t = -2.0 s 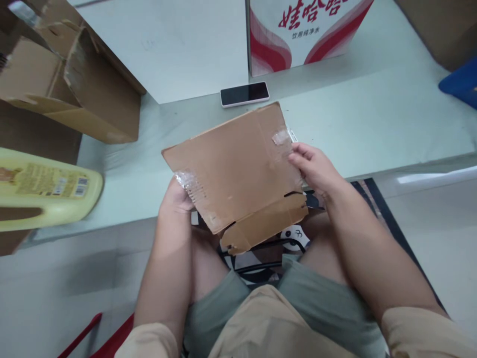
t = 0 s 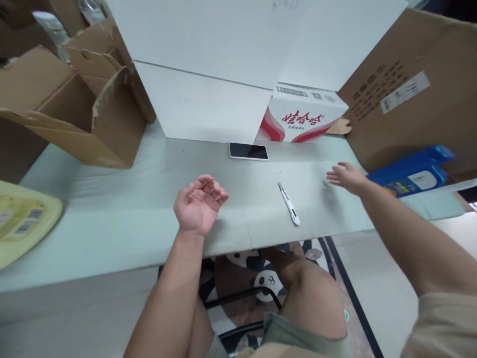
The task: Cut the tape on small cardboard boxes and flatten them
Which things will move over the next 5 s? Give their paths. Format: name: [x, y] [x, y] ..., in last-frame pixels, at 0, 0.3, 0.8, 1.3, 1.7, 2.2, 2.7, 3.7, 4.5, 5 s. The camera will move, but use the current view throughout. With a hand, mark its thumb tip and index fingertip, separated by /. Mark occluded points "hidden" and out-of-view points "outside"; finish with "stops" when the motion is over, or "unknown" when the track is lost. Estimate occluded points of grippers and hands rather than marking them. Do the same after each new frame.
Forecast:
small taped cardboard box: [83, 114] [83, 114] [83, 114] [167, 168] [244, 218] [248, 216] [243, 171] [233, 208] [238, 208] [239, 208]
white utility knife: [290, 205] [290, 205] [290, 205] [290, 205] [290, 205] [290, 205] [290, 205] [290, 205] [290, 205] [281, 202]
left hand: [196, 181]/[210, 181] [172, 185]/[183, 188] [124, 204]/[128, 204] [78, 228]/[77, 240] [149, 203]/[201, 205] [228, 195]/[225, 185] [201, 191]/[197, 187] [238, 221]/[231, 202] [256, 250]/[261, 233] [256, 248]/[261, 234]
right hand: [332, 165]/[334, 163] [289, 178]/[288, 171] [104, 159]/[73, 118] unknown

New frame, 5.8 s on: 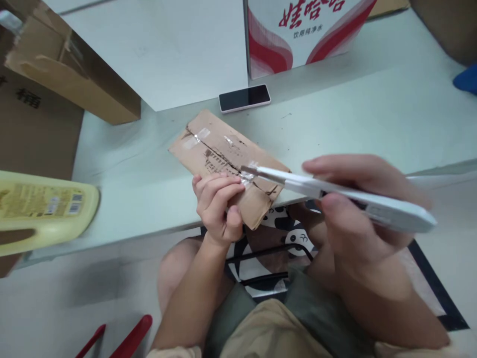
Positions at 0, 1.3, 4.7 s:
small taped cardboard box: [230, 166] [238, 175] [227, 178]
white utility knife: [343, 197] [294, 146] hidden
left hand: [234, 206]/[245, 190] [258, 223]/[267, 207] [142, 166]/[163, 166]
right hand: [313, 194]/[292, 187] [279, 185]/[264, 174] [310, 154]/[306, 147]

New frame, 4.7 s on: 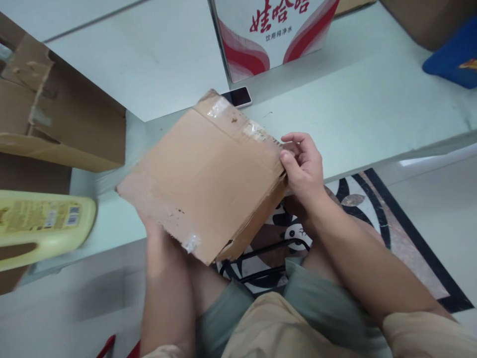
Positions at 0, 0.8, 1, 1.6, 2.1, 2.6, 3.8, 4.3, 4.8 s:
small taped cardboard box: [209, 179] [197, 139] [195, 125] [446, 30] [340, 2] stops
left hand: [130, 175]/[151, 173] [134, 176]/[144, 162] [133, 173]/[138, 166] [122, 170]/[143, 162] [131, 160]/[151, 151] [138, 163]/[159, 151] [222, 206]/[229, 204] [279, 310]/[258, 210] [281, 279]/[270, 216]
right hand: [279, 149]/[280, 143] [267, 154]/[269, 153] [258, 175]/[260, 174] [435, 121]/[450, 134] [348, 47]/[349, 50] [442, 245]/[440, 243] unknown

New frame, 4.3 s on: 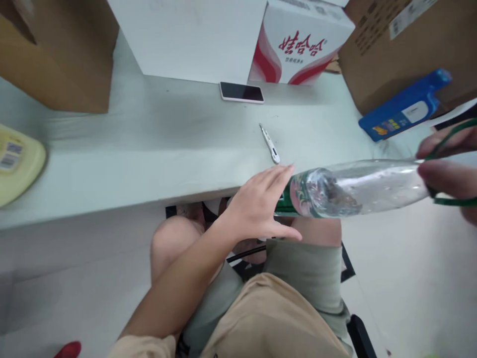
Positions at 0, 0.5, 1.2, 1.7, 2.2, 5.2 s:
clear plastic water bottle with green handle: hidden [321, 206] [320, 224] [309, 208] [275, 217] [282, 242]
white bottle cap: hidden [388, 196] [388, 227] hidden hidden hidden
left hand: [305, 241]/[302, 168] [291, 233]/[288, 185] [290, 244]/[295, 198] [280, 232]/[281, 188] [265, 216]/[259, 182] unknown

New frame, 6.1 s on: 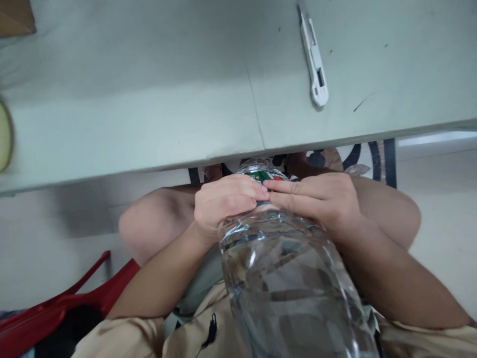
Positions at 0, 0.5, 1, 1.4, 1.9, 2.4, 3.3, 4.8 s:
clear plastic water bottle with green handle: [283, 271] [284, 269] [283, 270] [281, 268] [282, 256] [266, 200] [288, 255] hidden
right hand: [275, 202]/[264, 197] [273, 204]/[265, 198] [275, 205]/[264, 197] [275, 204]/[262, 198] [274, 208]/[255, 199] [279, 196]/[259, 188] [281, 203]/[260, 189] [326, 177]/[327, 147]

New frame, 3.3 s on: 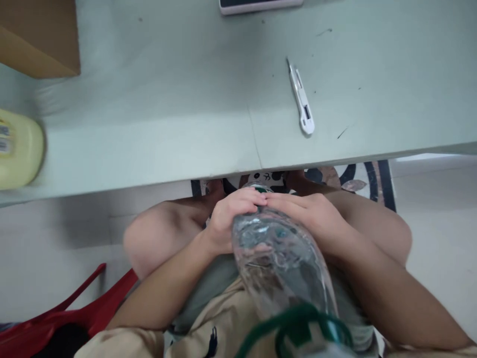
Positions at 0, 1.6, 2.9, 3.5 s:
clear plastic water bottle with green handle: [282, 268] hidden [290, 215] [298, 224]
white bottle cap: hidden hidden [358, 231] [366, 237]
right hand: [276, 218]/[258, 205] [316, 195]/[315, 170] [353, 246]/[335, 208] [324, 226]/[357, 226]

